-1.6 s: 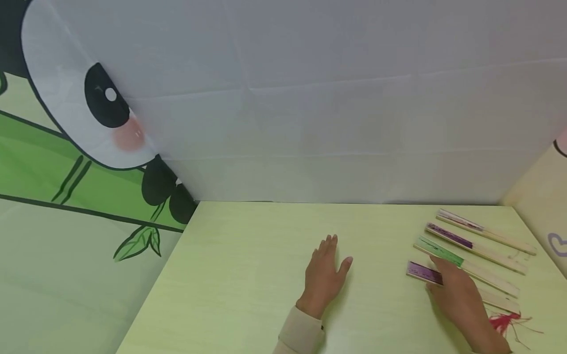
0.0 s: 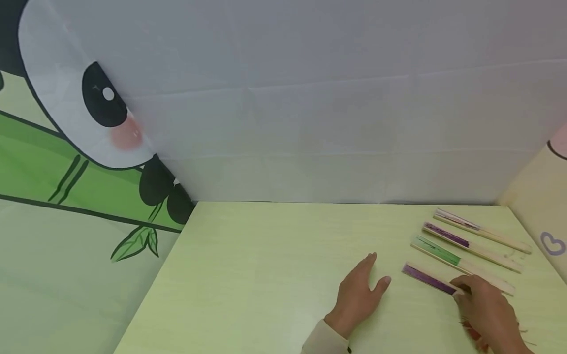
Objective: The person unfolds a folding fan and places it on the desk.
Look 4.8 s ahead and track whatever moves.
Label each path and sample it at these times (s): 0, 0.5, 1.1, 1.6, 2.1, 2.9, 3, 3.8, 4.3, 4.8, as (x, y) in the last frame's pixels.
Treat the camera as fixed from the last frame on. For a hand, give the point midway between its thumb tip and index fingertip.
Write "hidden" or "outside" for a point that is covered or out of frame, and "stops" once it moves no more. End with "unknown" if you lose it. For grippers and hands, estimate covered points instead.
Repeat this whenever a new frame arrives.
purple folding fan with red tassel: (455, 292) (443, 281) (409, 272) (395, 272) (392, 272) (392, 264) (391, 264) (389, 255) (384, 249) (378, 241)
left hand: (373, 264) (384, 267) (387, 268) (384, 270) (381, 270) (373, 265) (371, 265) (360, 259) (349, 256) (340, 253)
right hand: (443, 288) (432, 281) (400, 272) (385, 271) (384, 268) (392, 262) (393, 261) (401, 254) stops

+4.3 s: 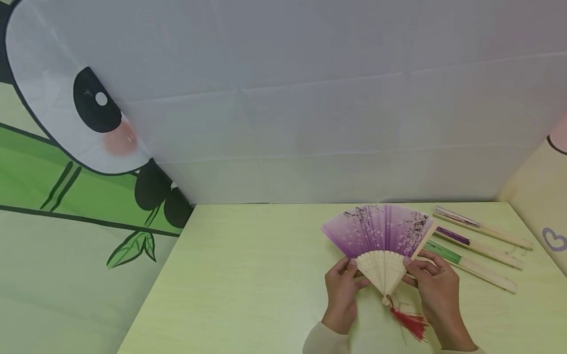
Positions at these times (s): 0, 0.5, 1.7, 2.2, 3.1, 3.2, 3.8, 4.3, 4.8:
purple folding fan with red tassel: (381, 249) (376, 242) (352, 241) (338, 236) (303, 227) (299, 228) (285, 232) (278, 231) (273, 228)
left hand: (348, 256) (339, 254) (310, 259) (296, 257) (265, 252) (261, 251) (247, 251) (239, 250) (233, 250)
right hand: (401, 253) (400, 253) (380, 261) (363, 258) (326, 243) (322, 242) (308, 239) (299, 238) (294, 237)

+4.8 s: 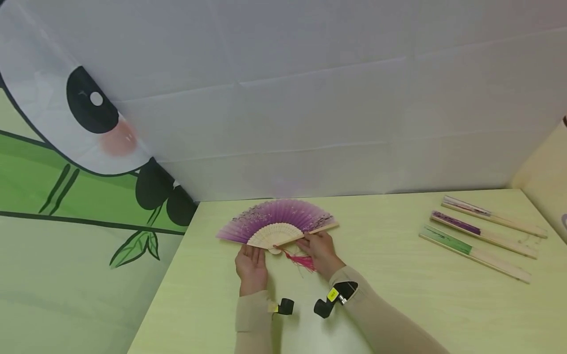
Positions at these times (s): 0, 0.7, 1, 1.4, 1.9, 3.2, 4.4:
left hand: (237, 247) (233, 248) (233, 249) (234, 247) (252, 246) (315, 250) (342, 254)
right hand: (298, 232) (295, 236) (298, 237) (314, 233) (333, 232) (408, 234) (456, 241)

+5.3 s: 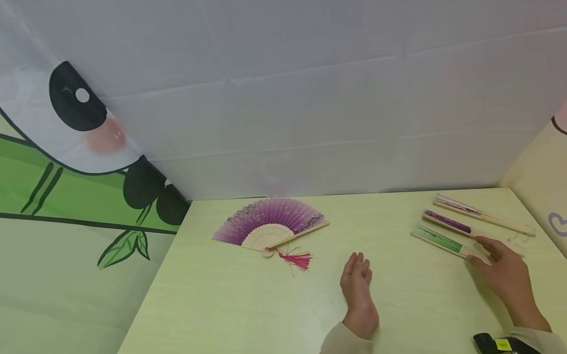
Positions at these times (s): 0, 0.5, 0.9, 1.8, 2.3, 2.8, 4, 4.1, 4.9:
green folding fan: (463, 251) (463, 250) (462, 254) (447, 257) (429, 258) (416, 261) (410, 265) (410, 263) (408, 257)
left hand: (349, 256) (359, 257) (368, 258) (388, 260) (397, 259) (402, 261) (395, 266) (394, 266) (383, 263)
right hand: (461, 245) (460, 251) (459, 255) (439, 256) (422, 257) (408, 261) (406, 257) (408, 256) (412, 255)

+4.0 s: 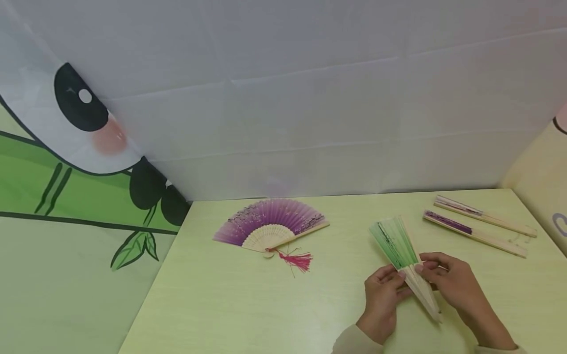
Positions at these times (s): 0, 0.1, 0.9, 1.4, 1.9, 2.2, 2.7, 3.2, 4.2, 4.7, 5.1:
green folding fan: (408, 266) (408, 265) (406, 259) (405, 254) (403, 250) (402, 248) (399, 245) (396, 242) (382, 237) (372, 241) (372, 244)
left hand: (395, 267) (394, 267) (383, 264) (375, 262) (369, 261) (366, 259) (359, 258) (353, 257) (337, 256) (325, 259) (324, 260)
right hand: (406, 258) (408, 257) (412, 256) (415, 256) (418, 255) (419, 254) (420, 255) (419, 256) (407, 258) (398, 259) (398, 259)

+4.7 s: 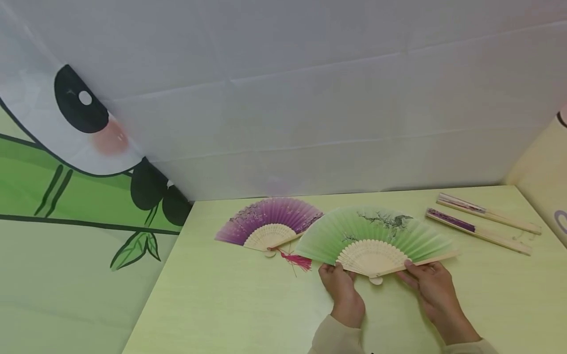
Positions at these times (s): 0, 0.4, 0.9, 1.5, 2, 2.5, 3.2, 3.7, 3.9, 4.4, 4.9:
left hand: (327, 258) (326, 260) (328, 259) (316, 259) (312, 259) (319, 256) (353, 255) (370, 255) (376, 256) (390, 259) (399, 259)
right hand: (400, 258) (400, 257) (406, 255) (412, 254) (429, 258) (438, 251) (454, 238) (462, 237) (465, 237) (470, 231) (475, 228)

